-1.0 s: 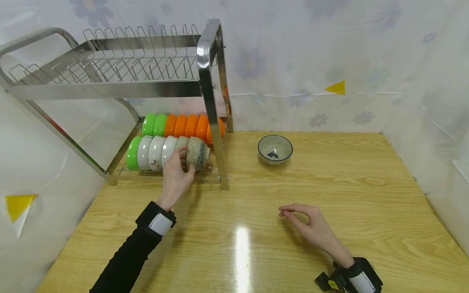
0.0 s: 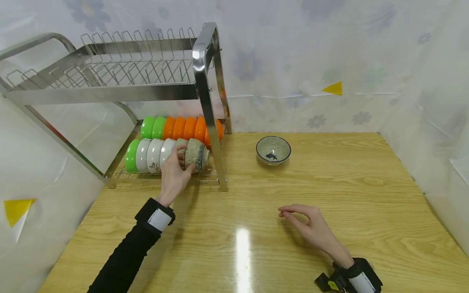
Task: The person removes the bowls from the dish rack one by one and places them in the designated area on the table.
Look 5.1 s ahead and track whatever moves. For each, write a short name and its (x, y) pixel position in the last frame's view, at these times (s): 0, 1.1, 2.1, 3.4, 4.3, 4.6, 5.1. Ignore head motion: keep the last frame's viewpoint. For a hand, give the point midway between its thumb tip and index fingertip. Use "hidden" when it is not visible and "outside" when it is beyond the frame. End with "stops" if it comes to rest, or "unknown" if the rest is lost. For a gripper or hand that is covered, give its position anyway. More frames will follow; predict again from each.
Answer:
left hand: (192, 156) (194, 155) (198, 158) (198, 154) (202, 151) (203, 152) (204, 157)

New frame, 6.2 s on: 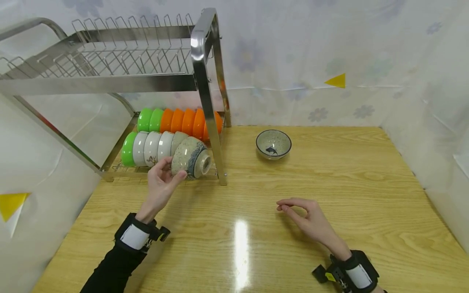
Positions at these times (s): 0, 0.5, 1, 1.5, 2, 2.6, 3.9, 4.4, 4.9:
beige ceramic bowl with blue pattern: (191, 158) (199, 175) (222, 185) (241, 191) (255, 194) (277, 164) (274, 140) stops
left hand: (186, 167) (191, 189) (218, 209) (237, 212) (244, 211) (226, 188) (190, 166) (186, 163) (180, 158)
right hand: (282, 206) (281, 205) (273, 201) (258, 209) (265, 216) (284, 186) (279, 155) (280, 155) (285, 162)

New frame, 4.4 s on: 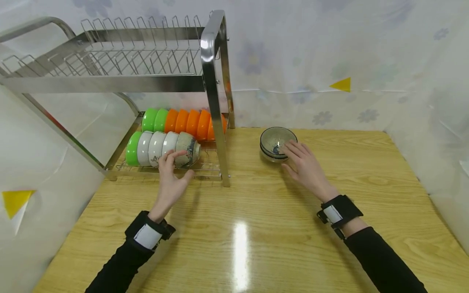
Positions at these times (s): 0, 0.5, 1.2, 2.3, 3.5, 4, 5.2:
beige ceramic bowl with blue pattern: (188, 149) (188, 149) (188, 150) (187, 150) (191, 150) (191, 156) (200, 170)
left hand: (191, 163) (184, 158) (181, 152) (182, 152) (181, 148) (180, 154) (188, 164)
right hand: (284, 157) (289, 164) (289, 169) (289, 171) (289, 173) (290, 173) (286, 176)

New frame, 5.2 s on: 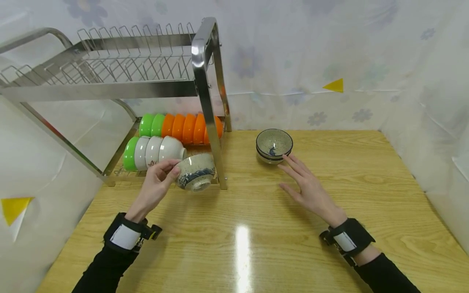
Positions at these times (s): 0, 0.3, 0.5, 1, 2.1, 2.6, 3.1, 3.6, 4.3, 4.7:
beige ceramic bowl with blue pattern: (196, 172) (195, 173) (196, 174) (199, 180) (216, 184) (218, 183) (222, 183) (226, 185) (232, 188) (234, 188)
left hand: (184, 166) (185, 168) (185, 169) (190, 174) (210, 177) (212, 177) (216, 177) (221, 178) (230, 182) (232, 183)
right hand: (281, 176) (280, 177) (280, 177) (279, 179) (276, 187) (277, 189) (276, 189) (275, 188) (271, 190) (268, 193)

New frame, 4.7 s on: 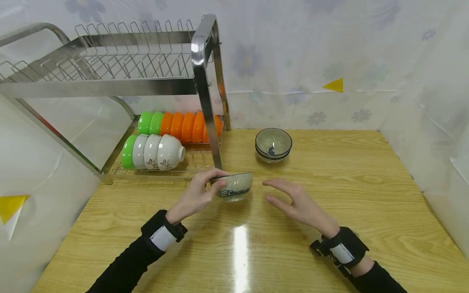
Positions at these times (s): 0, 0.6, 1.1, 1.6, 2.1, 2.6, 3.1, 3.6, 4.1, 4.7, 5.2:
beige ceramic bowl with blue pattern: (233, 187) (236, 186) (237, 185) (238, 185) (240, 185) (240, 185) (241, 186) (244, 188) (245, 188) (245, 188) (249, 191)
left hand: (231, 182) (234, 182) (236, 182) (237, 183) (237, 183) (238, 183) (240, 184) (242, 186) (242, 187) (244, 187) (247, 191)

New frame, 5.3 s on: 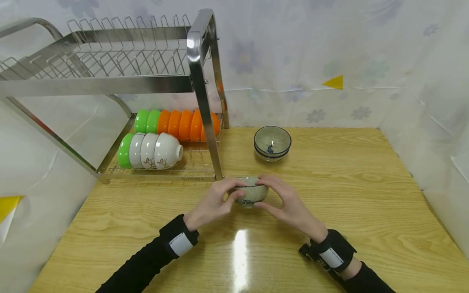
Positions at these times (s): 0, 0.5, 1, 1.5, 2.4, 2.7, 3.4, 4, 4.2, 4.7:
beige ceramic bowl with blue pattern: (249, 191) (254, 186) (265, 184) (272, 183) (277, 176) (277, 176) (279, 174) stops
right hand: (260, 196) (265, 204) (271, 205) (278, 204) (280, 197) (280, 197) (282, 194) stops

